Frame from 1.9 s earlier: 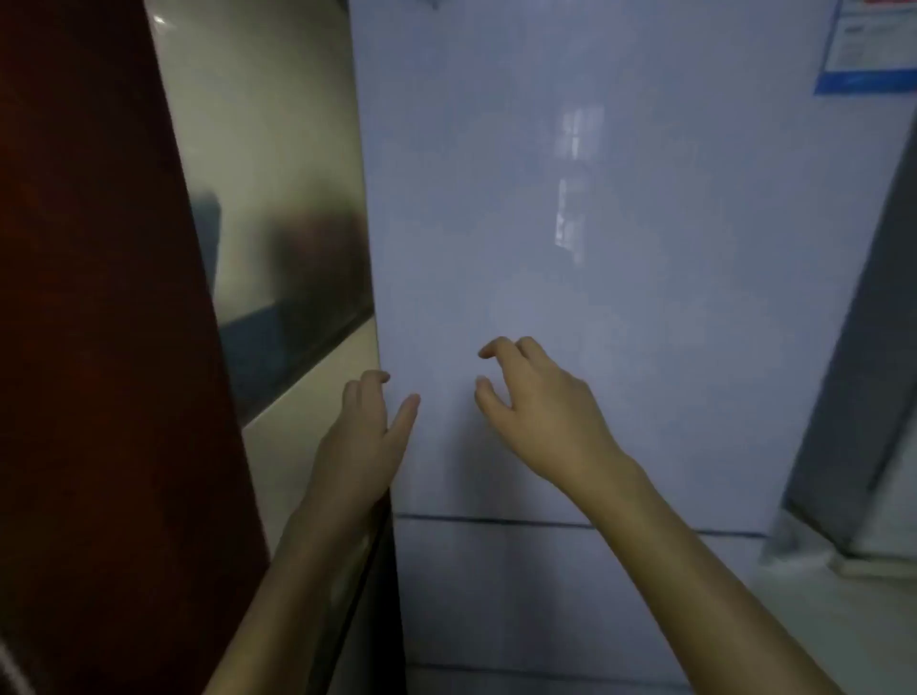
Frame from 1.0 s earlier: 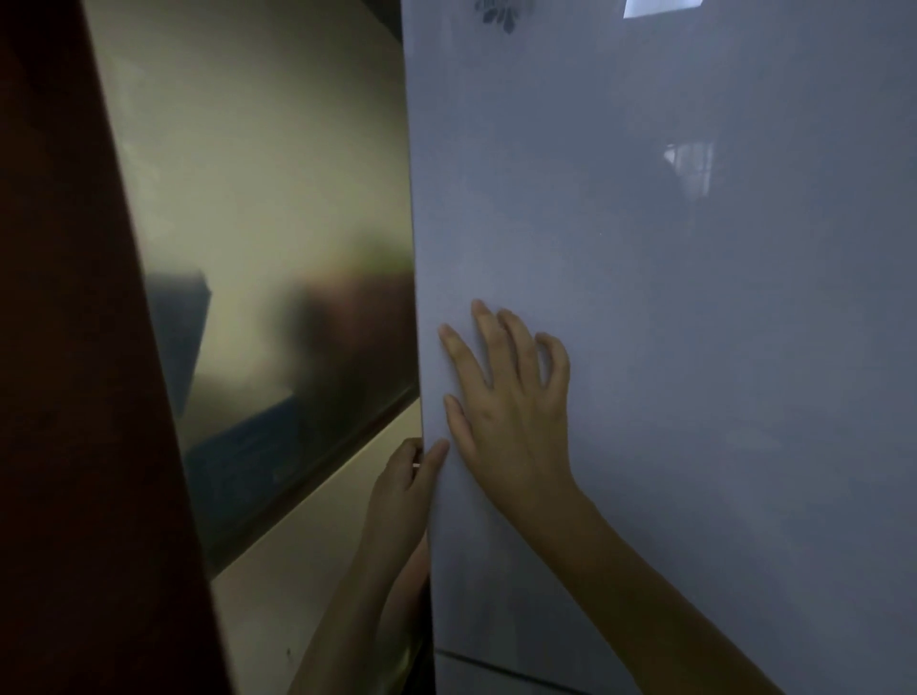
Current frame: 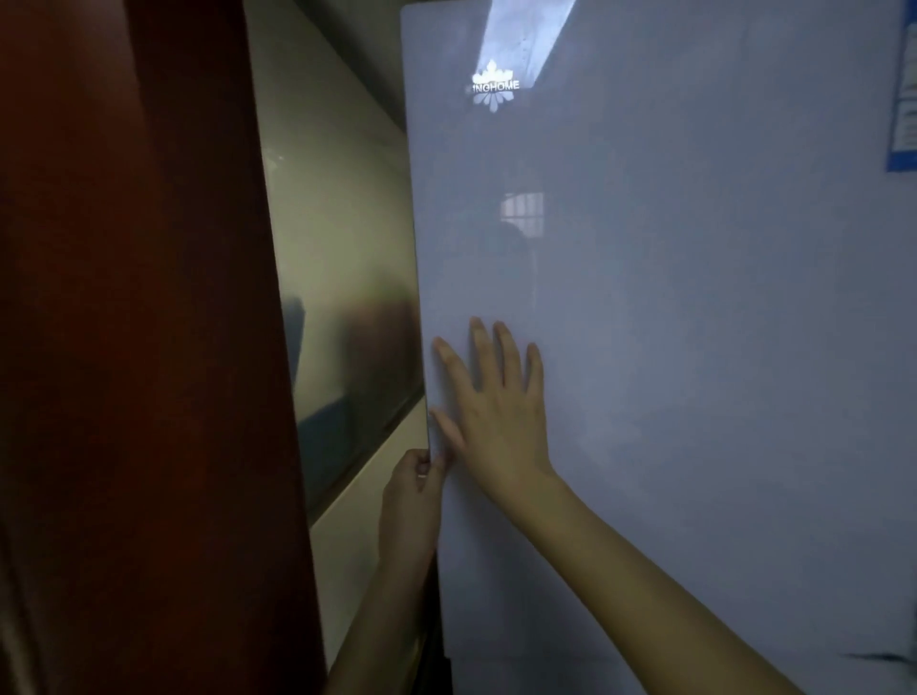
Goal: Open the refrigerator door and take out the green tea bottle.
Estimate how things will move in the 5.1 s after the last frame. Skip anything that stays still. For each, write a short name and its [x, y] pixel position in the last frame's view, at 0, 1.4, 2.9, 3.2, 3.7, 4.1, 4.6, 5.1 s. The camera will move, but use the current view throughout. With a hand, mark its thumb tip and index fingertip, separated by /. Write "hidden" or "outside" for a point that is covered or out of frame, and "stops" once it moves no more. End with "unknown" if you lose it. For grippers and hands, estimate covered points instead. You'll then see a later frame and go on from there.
white refrigerator door: [673, 337] hidden hidden outside stops
left hand: [443, 450]/[448, 467] outside unknown

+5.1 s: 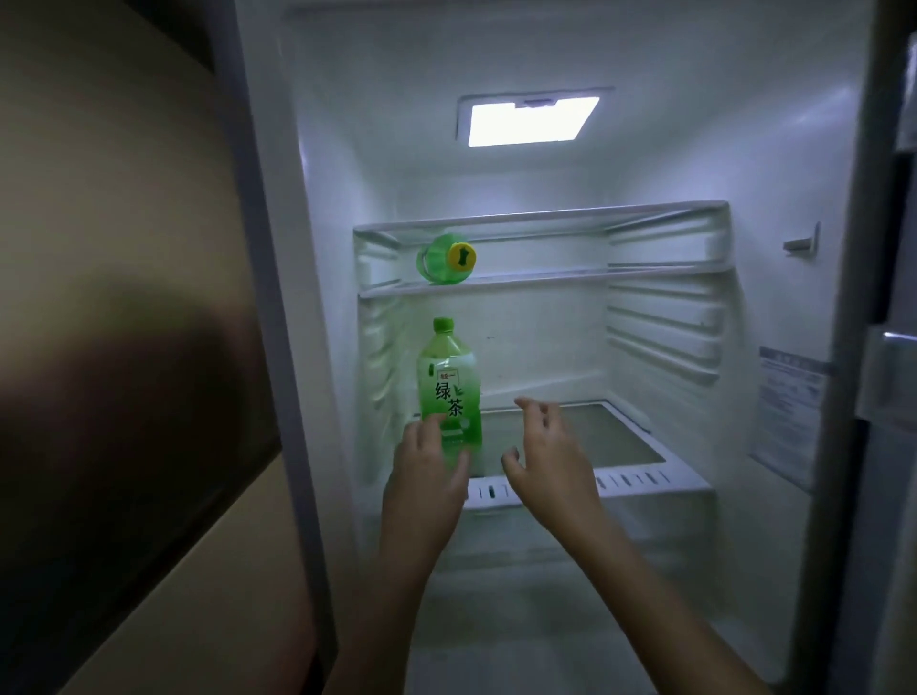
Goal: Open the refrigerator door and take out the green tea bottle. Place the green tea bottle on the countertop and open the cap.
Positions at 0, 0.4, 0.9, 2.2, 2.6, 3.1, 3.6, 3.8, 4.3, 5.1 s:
large green tea bottle: [450, 394] [450, 394] [451, 396] [465, 398] [452, 417] [441, 455] outside outside hidden hidden
green bottle cap: [444, 325] [444, 325] [443, 324] [458, 310] [439, 318] [420, 342] [311, 498] outside hidden hidden
left hand: [466, 445]/[447, 410] [454, 359]/[424, 344] [467, 348]/[432, 341] [489, 365]/[441, 336] [485, 383]/[425, 341] [475, 420]/[402, 361] outside/[283, 608] unknown
right hand: [516, 447]/[520, 398] [493, 434]/[506, 396] [476, 422]/[484, 406] [492, 419]/[489, 430] [489, 442]/[484, 456] [493, 498]/[488, 501] outside outside unknown

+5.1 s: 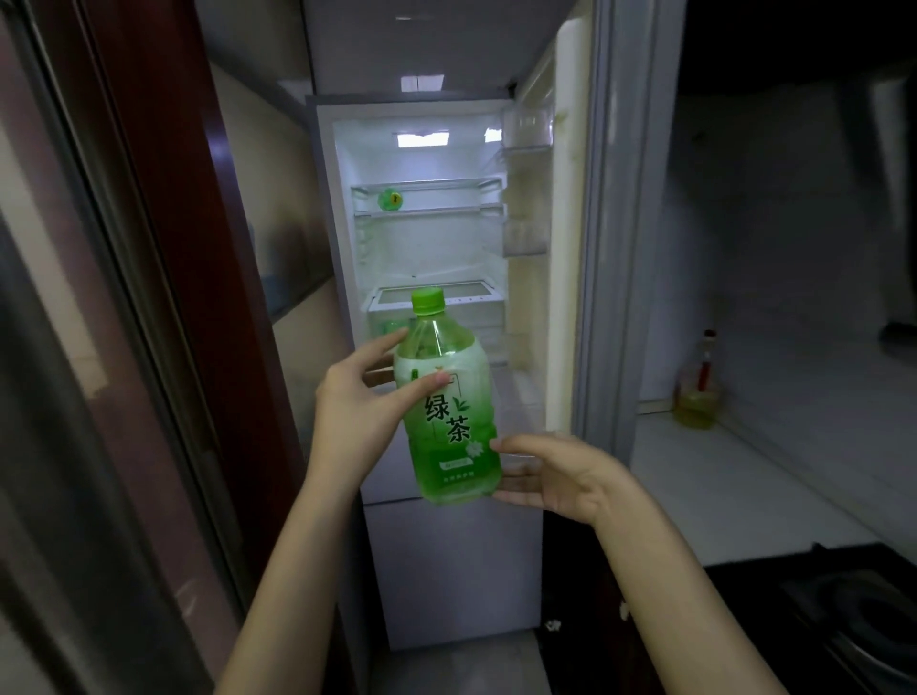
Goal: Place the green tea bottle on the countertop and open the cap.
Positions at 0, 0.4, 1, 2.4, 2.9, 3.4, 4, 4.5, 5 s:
large green tea bottle: [447, 404] [487, 443] [597, 649] hidden hidden hidden hidden hidden hidden
green bottle cap: [428, 299] [466, 307] [587, 428] hidden hidden hidden hidden hidden hidden
left hand: [450, 377]/[413, 328] [489, 411]/[446, 344] [612, 641]/[550, 490] unknown
right hand: [486, 452]/[485, 450] [537, 505]/[532, 491] outside unknown

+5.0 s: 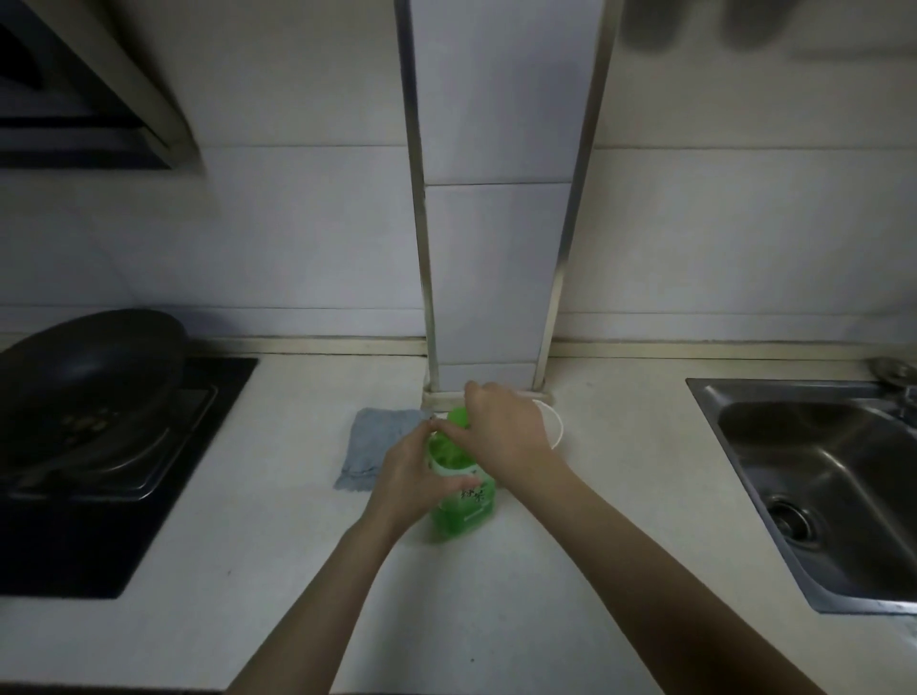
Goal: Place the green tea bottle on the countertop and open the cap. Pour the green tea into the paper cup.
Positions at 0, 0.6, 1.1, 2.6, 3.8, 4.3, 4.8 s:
green bottle cap: [458, 417] [457, 432] [459, 428] [460, 428] [521, 509] stops
left hand: [484, 484]/[457, 440] [476, 495]/[456, 437] [474, 496]/[456, 439] [475, 494]/[454, 436] [471, 495]/[444, 434] [471, 494]/[445, 434] [479, 519]/[447, 441]
right hand: [437, 408]/[470, 403] [443, 448]/[433, 414] [444, 447]/[446, 413] [467, 441]/[438, 429] [513, 523]/[519, 501] [516, 520]/[539, 488] [510, 473]/[546, 432]

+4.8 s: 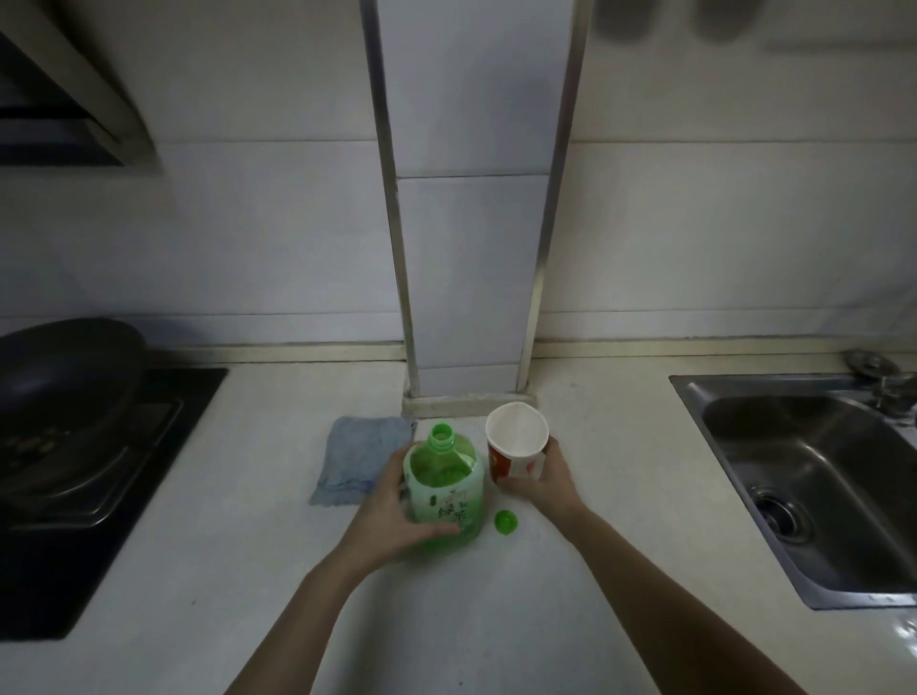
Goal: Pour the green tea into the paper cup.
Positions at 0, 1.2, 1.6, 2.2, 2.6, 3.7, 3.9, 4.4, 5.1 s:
large green tea bottle: [444, 490] [426, 221] [409, 186] [382, 155] [366, 140] [340, 77] [333, 68] [343, 75] [354, 75]
white and red paper cup: [517, 444] [574, 190] [573, 153] [542, 131] [520, 110] [520, 118] [517, 122] [502, 156] [517, 187]
left hand: [463, 530]/[428, 449] [454, 273]/[418, 200] [409, 239]/[403, 145] [367, 191]/[374, 116] [349, 172]/[359, 104] [327, 111]/[336, 38] [318, 99]/[328, 27] [328, 111]/[336, 31] [343, 113]/[349, 29]
right hand: [496, 480]/[532, 435] [537, 315]/[581, 237] [536, 294]/[581, 210] [521, 284]/[557, 198] [497, 275]/[541, 189] [486, 286]/[529, 203] [480, 289]/[526, 206] [474, 310]/[517, 230] [486, 329]/[530, 250]

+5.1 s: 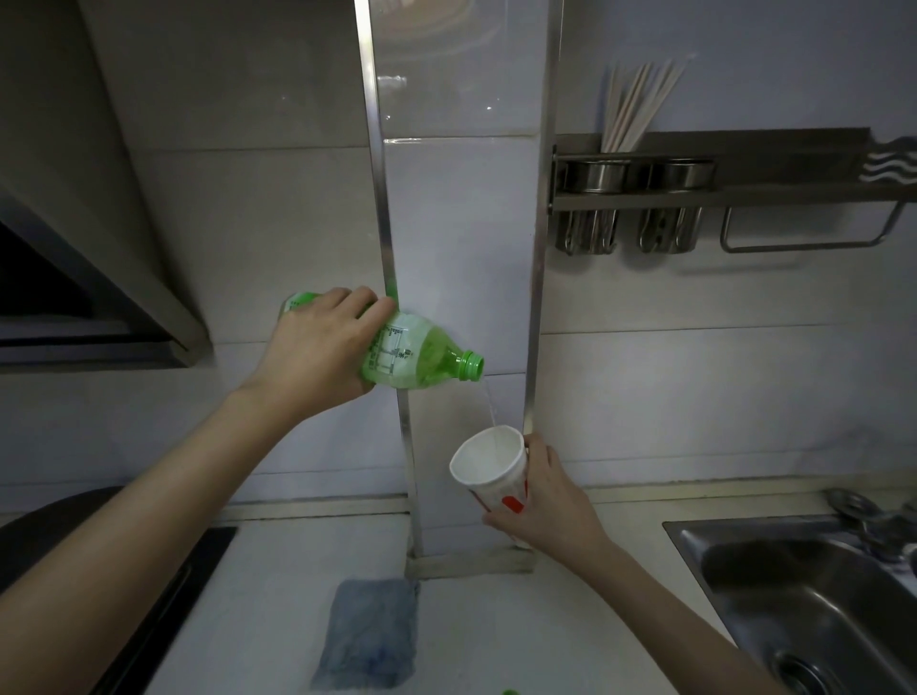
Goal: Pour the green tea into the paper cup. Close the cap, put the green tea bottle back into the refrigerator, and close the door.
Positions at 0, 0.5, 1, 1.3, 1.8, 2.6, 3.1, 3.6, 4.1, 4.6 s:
large green tea bottle: [381, 344] [384, 341] [385, 337] [389, 343] [414, 414] [426, 585] [442, 606] [457, 620] [453, 623] [447, 642]
green bottle cap: [510, 692] [510, 692] [510, 692] [510, 692] [510, 692] [510, 692] [510, 692] [510, 692] outside [494, 670]
white and red paper cup: [491, 470] [496, 472] [500, 477] [499, 479] [488, 483] [516, 574] [524, 598] [523, 607] stops
left hand: [372, 368]/[379, 318] [374, 362]/[382, 313] [375, 362]/[381, 311] [379, 367]/[383, 314] [421, 456]/[394, 397] [453, 606]/[412, 563] [466, 633]/[426, 585] [482, 661]/[438, 592] [482, 639]/[438, 575] [470, 646]/[429, 589]
right hand: [480, 517]/[513, 446] [481, 522]/[516, 447] [485, 526]/[520, 453] [484, 528]/[518, 456] [471, 532]/[508, 467] [498, 605]/[540, 550] [508, 636]/[545, 583] [501, 645]/[530, 616] outside/[527, 685] [487, 685]/[497, 647]

